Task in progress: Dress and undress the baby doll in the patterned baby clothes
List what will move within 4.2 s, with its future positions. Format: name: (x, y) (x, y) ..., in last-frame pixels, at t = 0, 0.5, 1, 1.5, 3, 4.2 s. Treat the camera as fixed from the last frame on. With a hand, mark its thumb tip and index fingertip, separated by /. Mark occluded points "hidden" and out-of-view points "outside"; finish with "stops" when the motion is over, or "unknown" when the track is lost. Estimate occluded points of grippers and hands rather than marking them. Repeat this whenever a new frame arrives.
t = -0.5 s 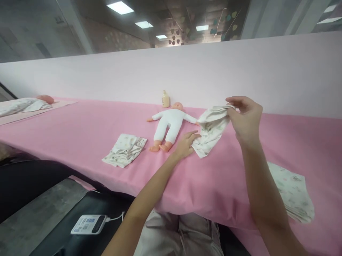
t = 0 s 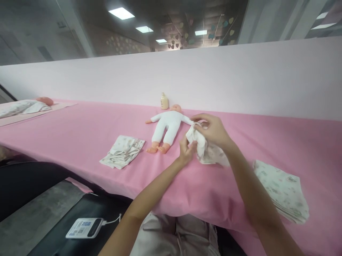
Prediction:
patterned baby shirt: (206, 147) (200, 147) (198, 152) (201, 150) (216, 161) hidden
left hand: (193, 139)/(194, 131) (183, 130)/(185, 131) (188, 134)/(190, 138) (182, 133)/(186, 136) (184, 140)/(184, 131) (179, 127)/(179, 129)
right hand: (200, 125)/(191, 120) (202, 130)/(192, 124) (194, 131)/(184, 129) (202, 134)/(191, 129) (261, 116)/(266, 120) unknown

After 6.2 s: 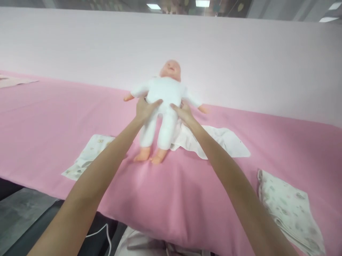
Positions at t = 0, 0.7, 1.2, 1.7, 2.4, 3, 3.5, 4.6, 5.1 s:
baby doll with white body: (165, 96) (217, 139) (209, 140) (203, 140) (211, 140) (219, 139) (214, 140) (210, 142) (211, 141)
patterned baby shirt: (214, 142) (214, 142) (214, 142) (214, 142) (214, 142) (185, 136) (180, 140) (180, 146) (178, 143)
left hand: (160, 101)/(149, 92) (209, 147)/(196, 125) (205, 149)/(194, 131) unknown
right hand: (169, 103)/(174, 98) (225, 135)/(224, 133) (221, 140)/(222, 136) (206, 131)/(203, 127) (184, 119)/(185, 113) (195, 118)/(196, 110) (179, 128)/(182, 122) (184, 135)/(176, 131) (177, 131)/(177, 126)

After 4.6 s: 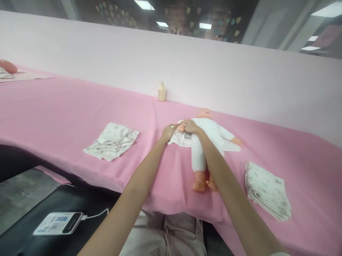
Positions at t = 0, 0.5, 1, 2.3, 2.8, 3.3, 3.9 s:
patterned baby shirt: (181, 139) (179, 136) (182, 139) (186, 140) (183, 137) (189, 125) (192, 127)
left hand: (176, 125)/(176, 125) (168, 126)/(169, 122) (173, 128)/(174, 127) (180, 128)/(180, 131) (183, 122)/(182, 123) (203, 113)/(201, 113) (191, 131)/(189, 130)
right hand: (185, 129)/(178, 126) (179, 125)/(180, 122) (181, 127)/(180, 123) unknown

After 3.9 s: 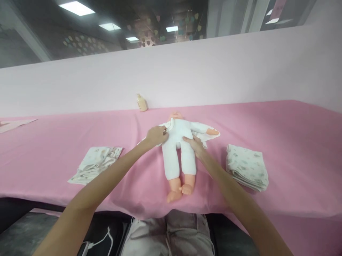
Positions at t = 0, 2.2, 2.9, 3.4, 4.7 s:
baby doll with white body: (179, 133) (176, 140) (174, 139) (175, 139) (172, 137)
patterned baby shirt: (167, 129) (158, 134) hidden hidden (195, 131)
left hand: (166, 134)/(166, 133) (185, 131)/(183, 126) (179, 130)/(178, 124) (179, 129)/(179, 126) (186, 124)/(191, 116)
right hand: (182, 137)/(184, 134) (190, 140)/(185, 139) unknown

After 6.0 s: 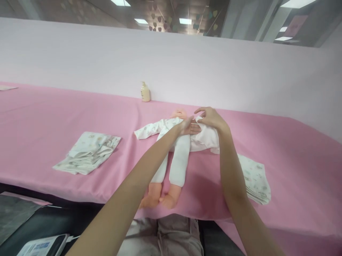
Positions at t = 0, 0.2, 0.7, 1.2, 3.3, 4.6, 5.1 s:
baby doll with white body: (179, 140) (177, 139) (176, 142) (176, 142) (180, 129) (176, 135) (176, 135)
patterned baby shirt: (202, 138) (201, 138) (186, 137) (185, 137) (202, 137) stops
patterned baby pants: (255, 179) (255, 179) (255, 179) (255, 179) (255, 179) (174, 236) outside
left hand: (197, 117)/(202, 124) (196, 117)/(198, 122) (182, 118)/(183, 115) (181, 131)/(178, 121) (171, 133)/(164, 125) unknown
right hand: (200, 122)/(194, 114) (193, 128)/(188, 121) (188, 125)/(185, 124) (180, 122)/(174, 121) (184, 142)/(193, 131) outside unknown

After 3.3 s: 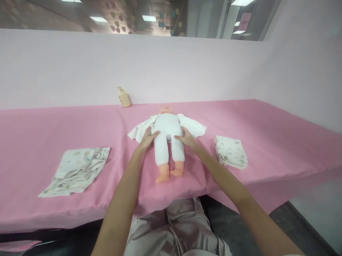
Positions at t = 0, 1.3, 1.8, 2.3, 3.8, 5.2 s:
patterned baby pants: (231, 151) (181, 209) (170, 244) (186, 218) (171, 174) (179, 167)
right hand: (174, 136)/(179, 125) (198, 220)/(199, 203) outside (215, 224)/(215, 209) (170, 141)/(169, 141) unknown

